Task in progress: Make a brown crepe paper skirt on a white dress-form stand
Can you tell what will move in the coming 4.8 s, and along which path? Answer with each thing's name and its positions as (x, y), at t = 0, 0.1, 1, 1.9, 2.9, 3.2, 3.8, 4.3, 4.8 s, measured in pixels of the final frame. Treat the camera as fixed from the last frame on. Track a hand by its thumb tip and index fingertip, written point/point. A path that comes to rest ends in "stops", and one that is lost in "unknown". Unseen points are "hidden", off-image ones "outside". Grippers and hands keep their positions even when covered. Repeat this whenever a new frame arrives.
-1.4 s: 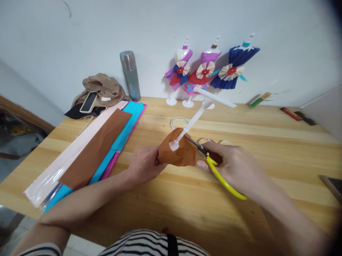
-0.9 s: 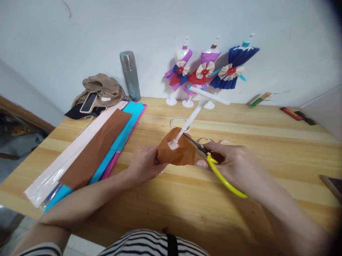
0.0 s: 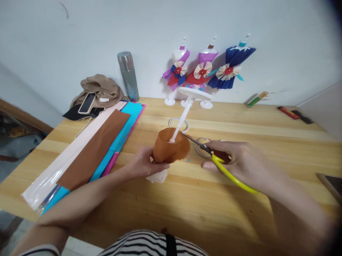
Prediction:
white dress-form stand with brown paper skirt: (173, 143) (173, 142) (176, 148) (176, 148) (176, 151) stops

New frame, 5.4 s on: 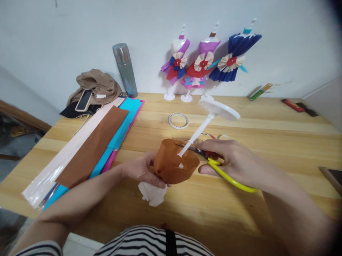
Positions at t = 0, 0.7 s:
left hand: (167, 191)/(175, 175) (168, 202)/(173, 181)

